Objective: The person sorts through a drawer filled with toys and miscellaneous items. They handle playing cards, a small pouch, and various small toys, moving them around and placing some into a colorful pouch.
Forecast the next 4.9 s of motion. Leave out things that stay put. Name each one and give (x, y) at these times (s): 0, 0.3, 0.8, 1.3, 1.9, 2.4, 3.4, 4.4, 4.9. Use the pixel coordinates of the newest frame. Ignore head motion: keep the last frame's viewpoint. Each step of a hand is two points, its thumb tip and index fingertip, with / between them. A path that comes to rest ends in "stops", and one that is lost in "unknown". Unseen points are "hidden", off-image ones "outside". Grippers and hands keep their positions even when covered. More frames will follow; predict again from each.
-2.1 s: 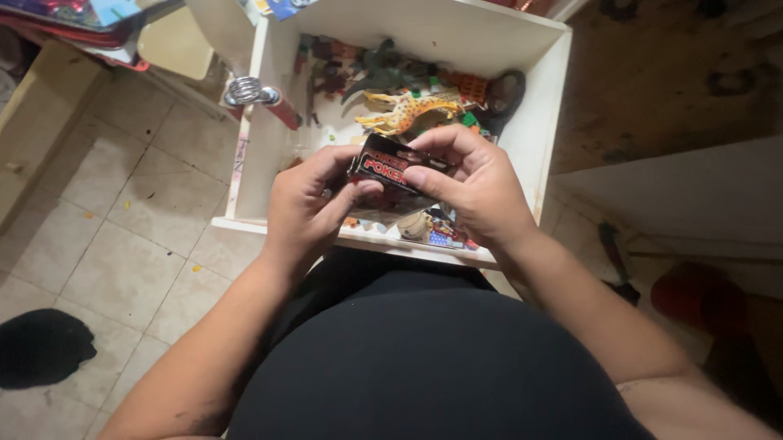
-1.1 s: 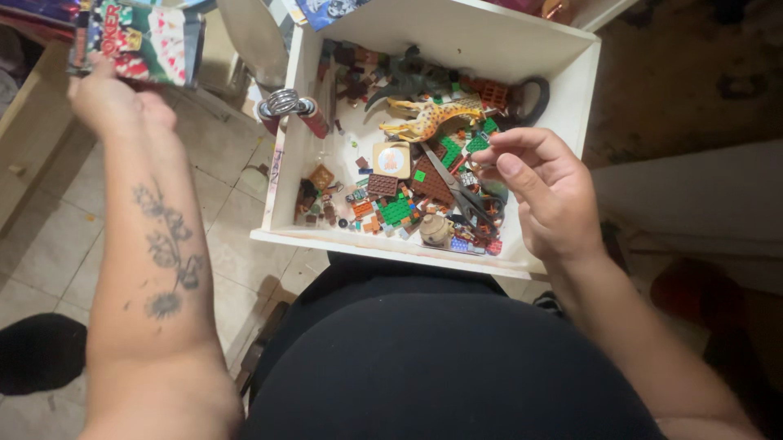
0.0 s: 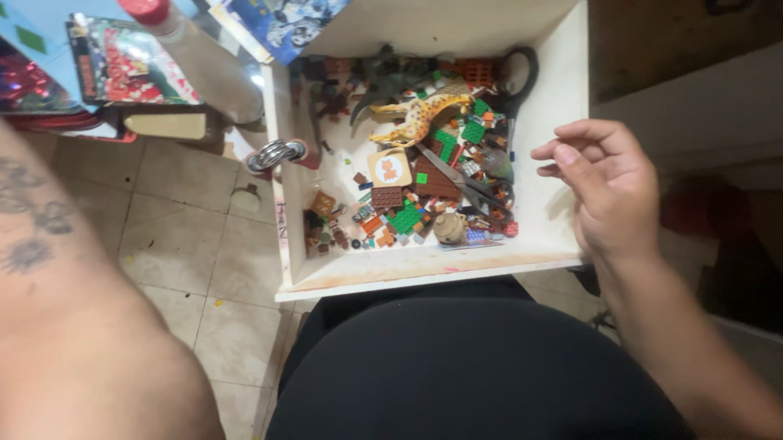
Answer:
striped unicorn zipper pouch: hidden hidden (426, 162) (481, 144) (498, 189) (428, 193) (463, 198) (456, 202) (453, 206)
toy giraffe: (418, 120) (418, 120) (418, 120) (418, 120) (418, 120) (418, 120) (444, 119) (501, 142) (537, 156)
right hand: (559, 150)/(562, 134) (551, 145)/(554, 128) (496, 227)/(502, 145) (560, 94)/(553, 50) (509, 161)/(518, 145) (512, 214)/(516, 210) (431, 143)/(412, 81) (382, 107)/(371, 100) (529, 64)/(531, 63)

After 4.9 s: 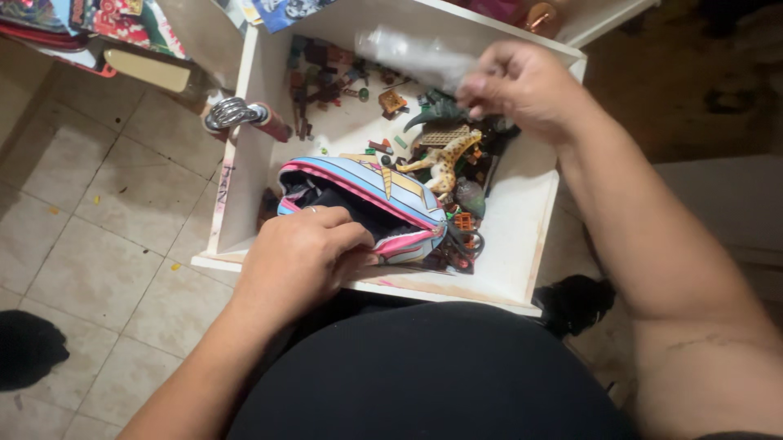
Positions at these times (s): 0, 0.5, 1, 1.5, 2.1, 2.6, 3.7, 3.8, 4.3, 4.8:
striped unicorn zipper pouch: (365, 208) (371, 210) (374, 211) (371, 210) (374, 208) (384, 207) stops
bunch of small brown bricks: hidden hidden hidden (355, 129) (355, 129) (355, 129) (355, 129) (359, 126) (360, 124) (397, 157)
left hand: (371, 257)/(361, 250) (373, 257)/(364, 248) (376, 260)/(367, 254) (373, 260)/(366, 253) (372, 258)/(367, 250) (362, 245)/(372, 235) (380, 252)/(354, 253) (380, 252)/(354, 252) (380, 256)/(352, 251) (377, 250)/(362, 246)
right hand: (474, 77)/(478, 76) (457, 18)/(463, 34) (330, 109)/(304, 71) (405, 91)/(390, 75) (384, 104)/(371, 84) (396, 130)/(393, 112) (379, 132)/(371, 112) (377, 121)/(369, 110) (366, 137)/(355, 125) (397, 158)/(385, 152)

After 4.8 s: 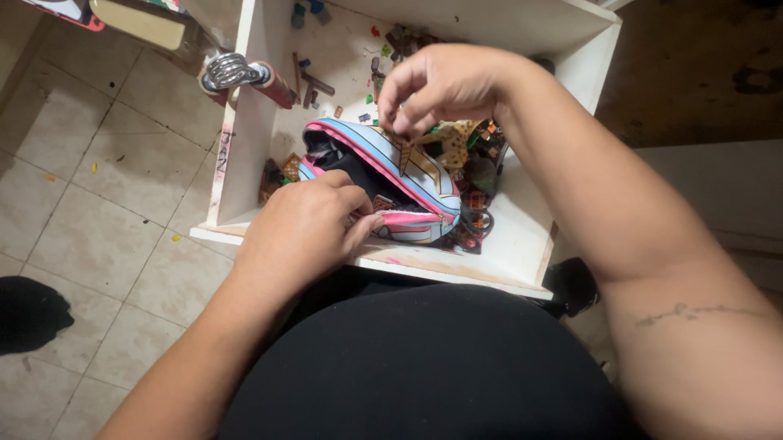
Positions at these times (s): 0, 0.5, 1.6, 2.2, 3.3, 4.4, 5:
orange building brick: hidden (384, 172) (380, 201) stops
bunch of small blue and green bricks: (310, 12) (310, 12) (310, 12) (310, 12) (310, 12) (339, 56) (348, 59)
right hand: (397, 127)/(384, 120) (403, 160)/(373, 158) (349, 100)/(339, 86) (377, 132)/(366, 126) (357, 46)/(348, 27) (347, 77)/(333, 46) (351, 78)/(352, 65)

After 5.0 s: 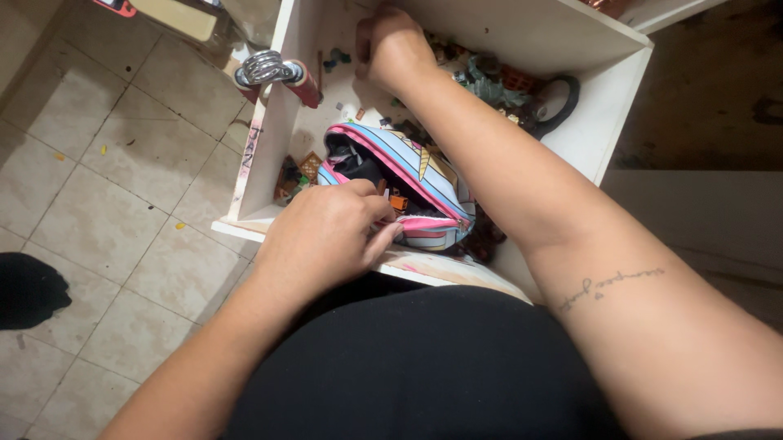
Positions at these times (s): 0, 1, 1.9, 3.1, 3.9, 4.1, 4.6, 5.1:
bunch of small blue and green bricks: (366, 51) (388, 98) hidden hidden hidden hidden hidden hidden
right hand: (365, 71)/(368, 56) (369, 118)/(366, 106) (343, 105)/(342, 87) (360, 52)/(335, 39) (371, 54)/(347, 27) (343, 81)/(341, 35) (353, 73)/(347, 34) (360, 56)/(361, 44)

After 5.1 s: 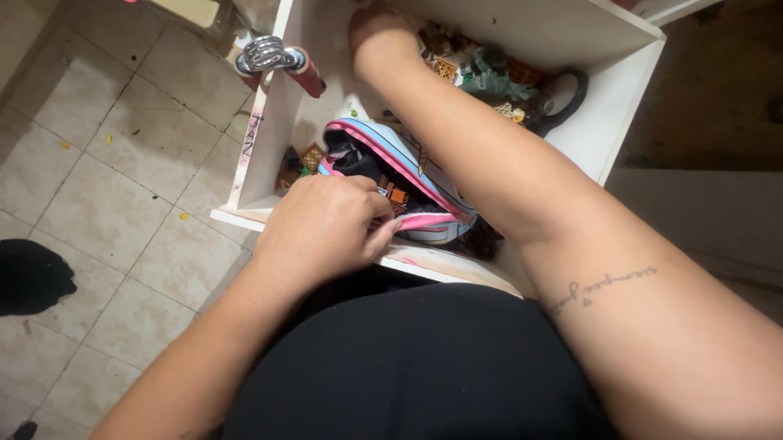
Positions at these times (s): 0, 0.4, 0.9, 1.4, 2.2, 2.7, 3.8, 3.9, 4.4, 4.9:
striped unicorn zipper pouch: (398, 181) (403, 181) (410, 181) stops
right hand: (365, 48)/(367, 36) (382, 123)/(389, 108) (429, 113)/(424, 102) (441, 67)/(439, 52) (430, 75)/(434, 53) (429, 70)/(430, 58) (462, 55)/(453, 38) (466, 40)/(450, 19) (438, 58)/(422, 37) (434, 62)/(432, 33)

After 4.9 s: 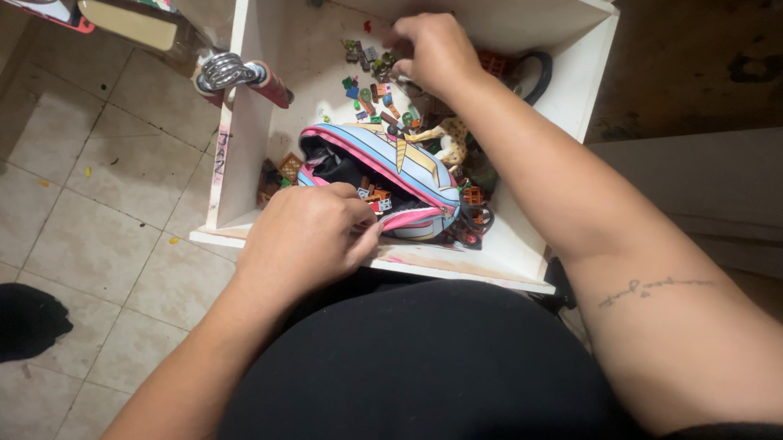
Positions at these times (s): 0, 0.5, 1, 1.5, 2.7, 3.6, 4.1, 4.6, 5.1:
striped unicorn zipper pouch: (380, 181) (378, 177) (377, 176) (377, 177) (372, 178) (369, 173) stops
left hand: (374, 228)/(359, 226) (371, 224)/(358, 224) (373, 223)/(361, 221) (372, 223)/(360, 221) (366, 222)/(356, 219) (366, 219)/(353, 215) (365, 219)/(354, 214) (364, 219)/(360, 204) (365, 209)/(347, 217)
right hand: (399, 68)/(394, 40) (393, 134)/(384, 127) (386, 53)/(389, 35) (361, 69)/(357, 29) (379, 81)/(369, 75) (378, 80)/(365, 72) (383, 91)/(360, 78) (386, 152)/(371, 139) (378, 63)/(371, 50)

